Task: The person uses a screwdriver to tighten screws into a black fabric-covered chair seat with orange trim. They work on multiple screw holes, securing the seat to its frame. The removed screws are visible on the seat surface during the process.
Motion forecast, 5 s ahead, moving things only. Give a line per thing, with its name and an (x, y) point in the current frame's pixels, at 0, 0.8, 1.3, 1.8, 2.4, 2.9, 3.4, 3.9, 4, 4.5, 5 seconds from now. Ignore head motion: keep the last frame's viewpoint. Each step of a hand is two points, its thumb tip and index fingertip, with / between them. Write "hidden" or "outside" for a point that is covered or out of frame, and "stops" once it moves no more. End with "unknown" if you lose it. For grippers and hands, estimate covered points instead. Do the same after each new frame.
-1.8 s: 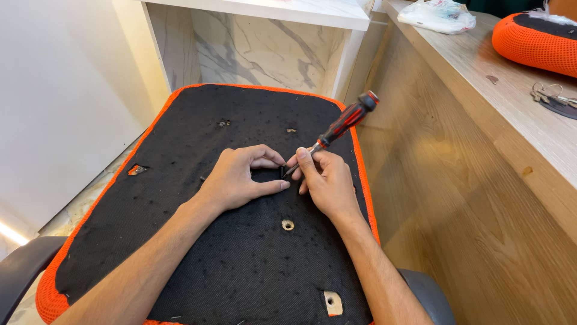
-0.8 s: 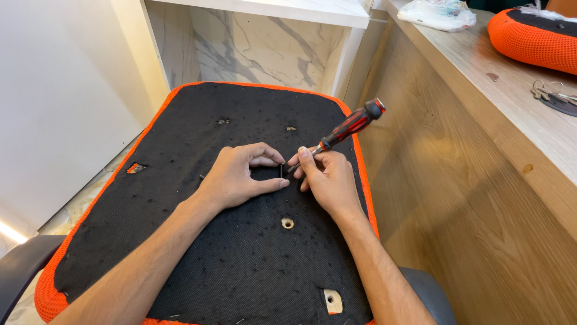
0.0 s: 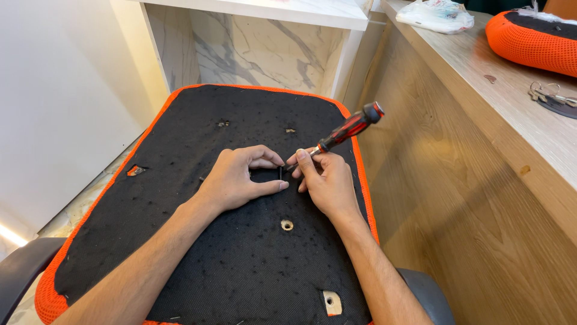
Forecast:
red and black screwdriver: (336, 138) (328, 135) (330, 135) (334, 137) (336, 140) (332, 140) (325, 137) (331, 137) (334, 140) (327, 136) (325, 134)

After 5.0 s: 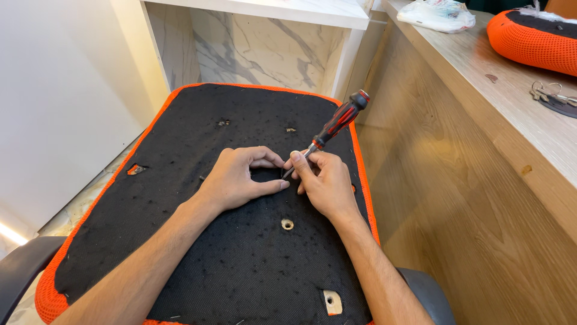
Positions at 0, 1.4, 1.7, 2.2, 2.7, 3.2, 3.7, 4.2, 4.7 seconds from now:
red and black screwdriver: (326, 134) (338, 142) (334, 136) (339, 143) (336, 138) (327, 134) (348, 139) (356, 141) (348, 141)
long black bolt: (282, 173) (281, 173) (281, 173) (281, 173) (280, 173) (280, 173) (282, 174) (297, 187) (299, 189)
left hand: (284, 186)/(280, 166) (284, 186)/(279, 164) (284, 187)/(279, 163) (284, 186)/(279, 164) (284, 186)/(279, 164) (283, 187)/(279, 164) (284, 186)/(284, 151) (289, 188)/(290, 161) (288, 186)/(287, 169)
right hand: (292, 154)/(287, 167) (298, 151)/(292, 164) (298, 149)/(293, 164) (299, 150)/(293, 161) (298, 152)/(292, 166) (296, 152)/(293, 170) (314, 146)/(302, 162) (328, 144)/(312, 162) (321, 148)/(308, 169)

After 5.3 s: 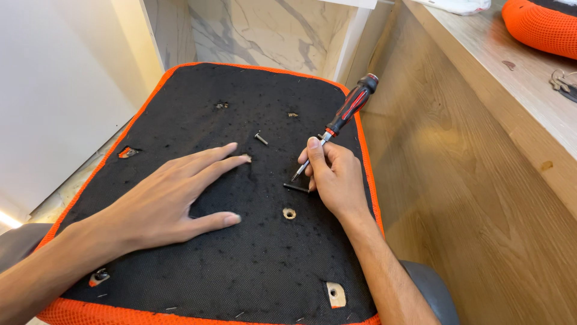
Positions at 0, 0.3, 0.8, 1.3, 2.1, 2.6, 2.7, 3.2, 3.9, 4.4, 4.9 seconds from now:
red and black screwdriver: (334, 127) (335, 129) (343, 127) (322, 111) (172, 96) (140, 83) (141, 83) (115, 70) (118, 76) (115, 90) (114, 95)
small dark screw: (133, 151) (133, 151) (133, 151) (133, 151) hidden hidden hidden (121, 137) hidden hidden hidden
left hand: (231, 223)/(239, 161) (164, 233)/(180, 185) (164, 230)/(180, 200) (144, 168)/(138, 141) (148, 174)/(154, 157) (133, 165)/(140, 147) (136, 166)/(145, 149) (124, 155)/(134, 140) (135, 156)/(140, 144) (138, 155)/(144, 143) (138, 159)/(142, 147)
right hand: (310, 139)/(302, 164) (311, 141)/(303, 166) (327, 136)/(309, 162) (285, 139)/(290, 125) (161, 82)/(169, 82) (125, 64)/(133, 74) (130, 50)/(137, 59) (96, 45)/outside (104, 62)/(102, 12) (100, 74)/(107, 38) (98, 81)/(106, 47)

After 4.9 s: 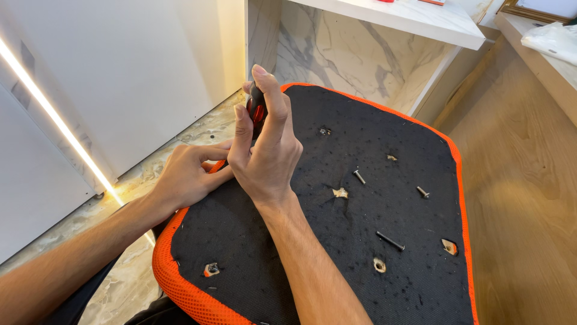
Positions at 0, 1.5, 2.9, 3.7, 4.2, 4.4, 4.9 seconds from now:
red and black screwdriver: (252, 121) (264, 104) (266, 103) (262, 103) (263, 104) (261, 105) (256, 104)
right hand: (239, 105)/(260, 77) (256, 85)/(279, 39) (291, 81)/(264, 75) (279, 86)/(260, 85) (290, 83)/(254, 82) (276, 85)/(261, 77) (258, 82)/(257, 72)

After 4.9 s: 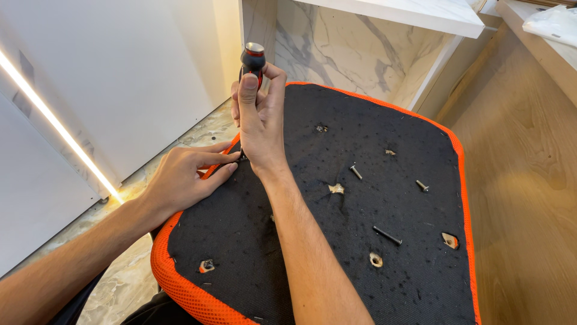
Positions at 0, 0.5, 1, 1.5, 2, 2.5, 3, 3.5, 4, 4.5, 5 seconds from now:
red and black screwdriver: (248, 101) (241, 105) (240, 104) (242, 100) (245, 102) (259, 106) (259, 107) (264, 109) (266, 109) (258, 109) (268, 113)
left hand: (229, 172)/(237, 160) (235, 172)/(237, 143) (234, 172)/(238, 146) (233, 172)/(238, 162) (233, 171)/(237, 162) (234, 173)/(238, 161) stops
right hand: (248, 79)/(248, 70) (241, 83)/(235, 79) (250, 81)/(231, 90) (243, 80)/(237, 75) (248, 81)/(240, 74) (269, 78)/(255, 79) (289, 74)/(251, 92) (299, 81)/(258, 83) (303, 81)/(261, 84) (290, 82)/(255, 88) (292, 89)/(271, 94)

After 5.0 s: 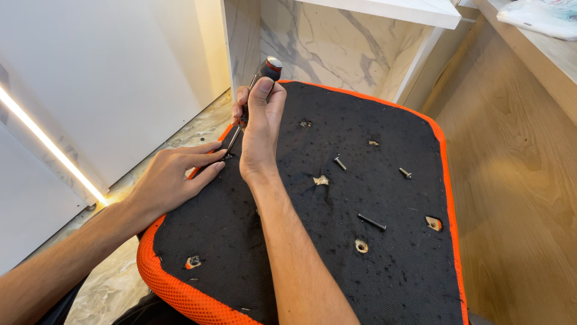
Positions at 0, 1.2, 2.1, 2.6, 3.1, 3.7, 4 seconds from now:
red and black screwdriver: (250, 107) (242, 102) (237, 102) (238, 102) (216, 102) (238, 102) (227, 103)
left hand: (219, 168)/(225, 153) (219, 166)/(219, 141) (220, 168)/(224, 146) (220, 168)/(225, 148) stops
right hand: (271, 81)/(252, 88) (265, 80)/(244, 89) (254, 79)/(238, 83) (257, 77)/(236, 80) (204, 64)/(202, 87) (254, 63)/(231, 77) (244, 60)/(220, 84)

